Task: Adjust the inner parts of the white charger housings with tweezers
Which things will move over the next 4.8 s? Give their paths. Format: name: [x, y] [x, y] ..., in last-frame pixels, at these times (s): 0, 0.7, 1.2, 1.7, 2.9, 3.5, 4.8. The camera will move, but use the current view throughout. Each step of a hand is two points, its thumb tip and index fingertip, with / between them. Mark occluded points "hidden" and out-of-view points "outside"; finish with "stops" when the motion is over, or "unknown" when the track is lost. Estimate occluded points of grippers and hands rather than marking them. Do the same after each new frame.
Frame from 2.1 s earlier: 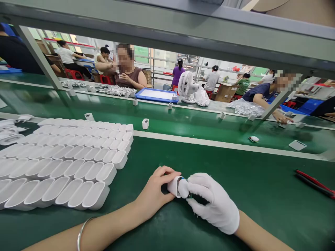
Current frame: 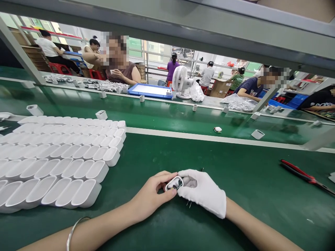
white charger housing: [174, 184] [172, 181] [171, 181] [171, 179] [175, 195] [189, 229] [166, 120]
circuit board with white pad: [218, 130] [218, 130] [218, 130] [218, 130] [218, 130] [218, 130] [150, 127]
black tweezers: [189, 203] [194, 177] [188, 173] [182, 175] [186, 173] [201, 175] [201, 175]
left hand: [177, 190]/[182, 175] [171, 175]/[178, 177] [175, 181]/[179, 176] [175, 180]/[179, 180] [174, 203]/[180, 183] [170, 222]/[183, 219] [154, 171]/[154, 157]
right hand: [177, 192]/[175, 181] [201, 180]/[205, 176] [205, 171]/[193, 174] [197, 172]/[187, 173] [189, 178]/[186, 169] [190, 219]/[184, 199] [151, 130]/[154, 124]

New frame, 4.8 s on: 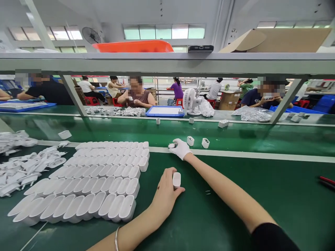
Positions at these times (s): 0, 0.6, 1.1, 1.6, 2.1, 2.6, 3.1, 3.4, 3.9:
white charger housing: [177, 180] [191, 203] [192, 212] [192, 211] [192, 212] [192, 213] [193, 213] [192, 209] [198, 210]
circuit board with white pad: [171, 146] [209, 199] [206, 209] [206, 208] [205, 210] [202, 211] [202, 211] [199, 207] [211, 211]
left hand: [179, 188]/[178, 174] [186, 206]/[195, 179] [184, 211]/[197, 183] [185, 210]/[197, 183] [185, 212]/[198, 184] [185, 213]/[197, 184] [184, 213]/[197, 183] [185, 210]/[193, 177] [190, 210]/[196, 180]
right hand: [171, 148]/[173, 142] [209, 211]/[207, 188] [206, 224]/[203, 207] [203, 220]/[201, 222] [202, 221]/[203, 227] [202, 221]/[210, 231] [200, 220]/[209, 231] [202, 224]/[194, 208] [203, 219]/[196, 204]

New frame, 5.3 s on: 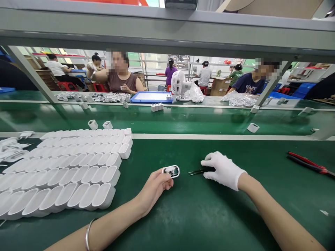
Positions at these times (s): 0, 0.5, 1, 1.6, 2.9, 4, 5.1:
black tweezers: [200, 172] [188, 168] [188, 170] [185, 170] [184, 171] [184, 170] [187, 167]
right hand: [204, 170]/[200, 164] [205, 169]/[192, 168] [207, 172]/[189, 168] [202, 171]/[187, 168] [203, 172]/[186, 168] [203, 171]/[186, 166] [206, 169]/[191, 165]

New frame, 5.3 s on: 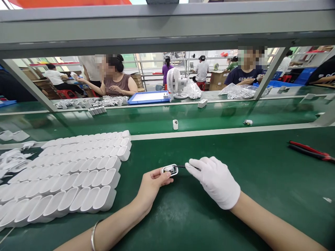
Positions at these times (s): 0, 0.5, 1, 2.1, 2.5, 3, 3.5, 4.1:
white charger housing: [170, 170] [170, 170] [169, 170] [182, 209] [170, 189] [167, 122] [158, 122] [158, 122]
white charger housing: hidden hidden hidden [123, 153] [123, 153] [123, 153] [122, 153] [157, 163]
circuit board with white pad: [170, 170] [170, 171] [170, 171] hidden hidden [168, 121] [158, 120] [158, 120]
circuit board with white pad: [248, 123] [248, 123] [248, 123] [248, 123] [248, 123] [248, 123] [189, 126] [184, 167]
black tweezers: [183, 167] [191, 160] [179, 172] [198, 164] stops
left hand: [171, 171]/[173, 170] [171, 171]/[172, 168] [172, 172]/[173, 171] [174, 221]/[171, 217] [179, 201]/[173, 185] [163, 173]/[165, 161] [124, 164]/[129, 149] [159, 167]/[153, 151]
right hand: [199, 163]/[189, 165] [198, 161]/[193, 163] [194, 177]/[182, 176] [191, 201]/[185, 197] [185, 198]/[181, 185] [176, 126]/[180, 129] [192, 121]/[193, 122] [190, 168]/[188, 168]

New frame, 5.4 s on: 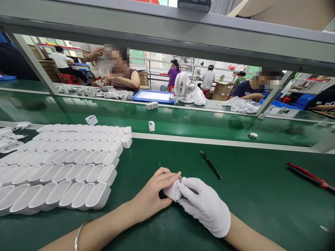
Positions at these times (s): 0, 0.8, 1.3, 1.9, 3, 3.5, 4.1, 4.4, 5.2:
white charger housing: [173, 190] [176, 188] [172, 185] [170, 182] [175, 182] [176, 182] [180, 183] [182, 183] [210, 129]
circuit board with white pad: [178, 190] [179, 189] [172, 187] [169, 184] [180, 181] [180, 182] [183, 184] [183, 184] [184, 144]
black tweezers: [210, 165] [207, 157] [202, 156] [181, 184] [184, 182] [190, 183] [203, 181] [200, 172] [203, 178]
left hand: [167, 193]/[185, 174] [175, 199]/[182, 178] [175, 188]/[180, 181] [178, 190]/[170, 177] [179, 186]/[171, 176] [178, 184]/[169, 174] [177, 183]/[169, 172] [178, 182]/[170, 170] [169, 190]/[176, 186]
right hand: [180, 197]/[175, 194] [206, 162]/[205, 160] [209, 160]/[206, 160] [198, 186]/[186, 183] [196, 186]/[185, 183] [196, 188]/[187, 182] [200, 183]/[198, 183] [196, 176]/[194, 172] [207, 131]/[206, 128]

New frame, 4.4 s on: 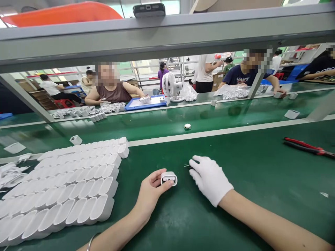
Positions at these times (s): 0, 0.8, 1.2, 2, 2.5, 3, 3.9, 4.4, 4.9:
white charger housing: [169, 179] [192, 123] [165, 129] stops
white charger housing: [124, 151] [124, 151] [124, 151] [143, 156] [161, 178] [163, 171] [168, 183] [168, 184] [169, 186]
circuit board with white pad: [169, 180] [166, 144] [165, 127] stops
circuit board with white pad: [187, 127] [187, 127] hidden hidden [182, 186] [176, 181] [169, 187] stops
black tweezers: [188, 166] [197, 172] stops
left hand: [174, 179]/[167, 170] [169, 188]/[175, 184] [132, 169]/[135, 167] [137, 174]/[141, 156] [171, 180]/[168, 175] [164, 179]/[164, 159] [168, 186]/[175, 170] stops
right hand: [193, 170]/[191, 167] [200, 125]/[199, 122] [166, 131]/[168, 123] unknown

